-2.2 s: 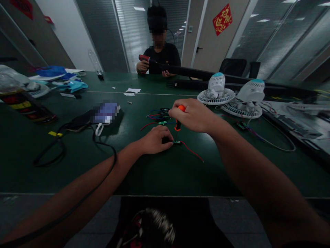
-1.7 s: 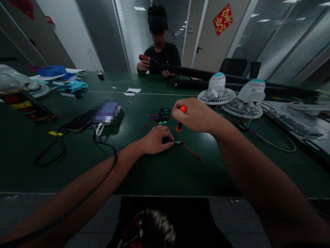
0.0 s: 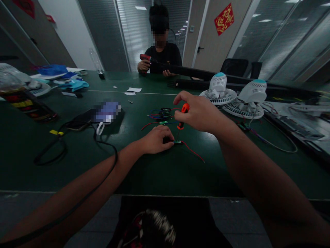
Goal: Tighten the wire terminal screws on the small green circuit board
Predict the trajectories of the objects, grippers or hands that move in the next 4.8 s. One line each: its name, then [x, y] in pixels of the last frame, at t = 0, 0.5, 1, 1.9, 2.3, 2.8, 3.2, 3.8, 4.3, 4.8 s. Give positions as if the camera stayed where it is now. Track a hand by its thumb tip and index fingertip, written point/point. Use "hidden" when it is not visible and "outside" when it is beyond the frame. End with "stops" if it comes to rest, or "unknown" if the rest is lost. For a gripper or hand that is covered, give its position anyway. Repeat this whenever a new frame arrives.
right hand: [177, 113]/[174, 105] [174, 107]/[178, 113] [177, 111]/[177, 110] [172, 109]/[177, 112] [179, 110]/[177, 111] [176, 112]/[177, 104] [170, 105]/[177, 109] [176, 112]/[178, 106] [179, 111]/[177, 109] [170, 104]/[179, 115]

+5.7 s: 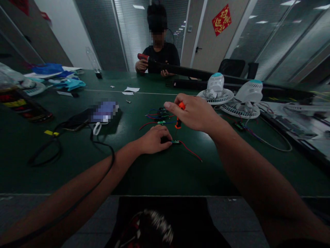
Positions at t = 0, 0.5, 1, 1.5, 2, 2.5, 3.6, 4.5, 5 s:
orange and black screwdriver: [179, 120] [179, 119] [179, 119] [181, 119] [184, 110] [182, 125] [177, 132] [179, 136] [180, 136]
small green circuit board with red and black wires: [175, 142] [176, 142] [175, 142] [175, 142] [169, 127] [158, 112] [162, 111] stops
left hand: [171, 143]/[171, 142] [171, 144]/[171, 142] [171, 144]/[171, 142] [171, 142]/[173, 142] [164, 130]/[166, 128] [157, 118]/[156, 114] [161, 117]/[159, 110] stops
right hand: [168, 105]/[175, 110] [174, 110]/[176, 104] [175, 112]/[176, 106] [170, 106]/[178, 113] [176, 99]/[183, 107] [179, 127]/[180, 124] [177, 136]/[177, 137] stops

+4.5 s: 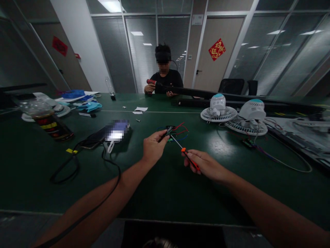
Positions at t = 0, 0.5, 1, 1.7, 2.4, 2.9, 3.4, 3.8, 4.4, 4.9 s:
right hand: [186, 153]/[183, 159] [186, 155]/[184, 158] [184, 157]/[184, 158] [187, 151]/[183, 156] [184, 158]/[183, 159] [185, 154]/[184, 154] [185, 156]/[184, 157] [184, 157]/[184, 156] [186, 154]/[184, 158] [183, 159]/[187, 156]

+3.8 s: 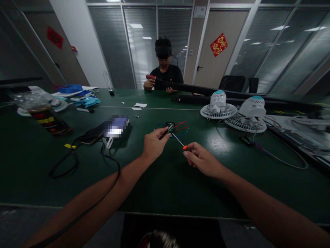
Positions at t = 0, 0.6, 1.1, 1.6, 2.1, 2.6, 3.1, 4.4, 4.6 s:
left hand: [171, 135]/[169, 127] [171, 135]/[169, 128] [172, 136]/[170, 128] [172, 136]/[171, 129] [171, 138]/[171, 131] [166, 137]/[169, 132] [167, 137]/[169, 133] [166, 133]/[166, 130] [171, 148]/[169, 142]
right hand: [184, 152]/[184, 152] [185, 150]/[184, 154] [183, 155]/[186, 152] [187, 147]/[185, 157] [186, 147]/[187, 158] [185, 148]/[186, 158] [183, 146]/[186, 156] [186, 146]/[187, 155] [188, 145]/[189, 154]

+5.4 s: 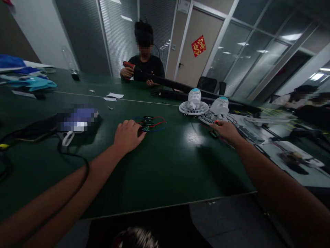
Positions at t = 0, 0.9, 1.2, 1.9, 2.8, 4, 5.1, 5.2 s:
orange and black screwdriver: [217, 123] [210, 128] [165, 136] [172, 124] [174, 127] [169, 135] stops
small green circuit board with red and blue wires: [214, 134] [208, 133] [160, 140] [159, 146] [158, 156] [159, 157] stops
left hand: [145, 132]/[141, 129] [147, 130]/[147, 130] [137, 121]/[138, 122] [157, 149]/[158, 145] [155, 158]/[157, 155] [155, 159]/[155, 157] stops
right hand: [210, 124]/[214, 130] [206, 131]/[210, 135] [164, 142]/[168, 143] [174, 130]/[172, 126] [179, 116]/[179, 115] [156, 131]/[167, 121] [165, 119]/[165, 121] [164, 119]/[164, 118]

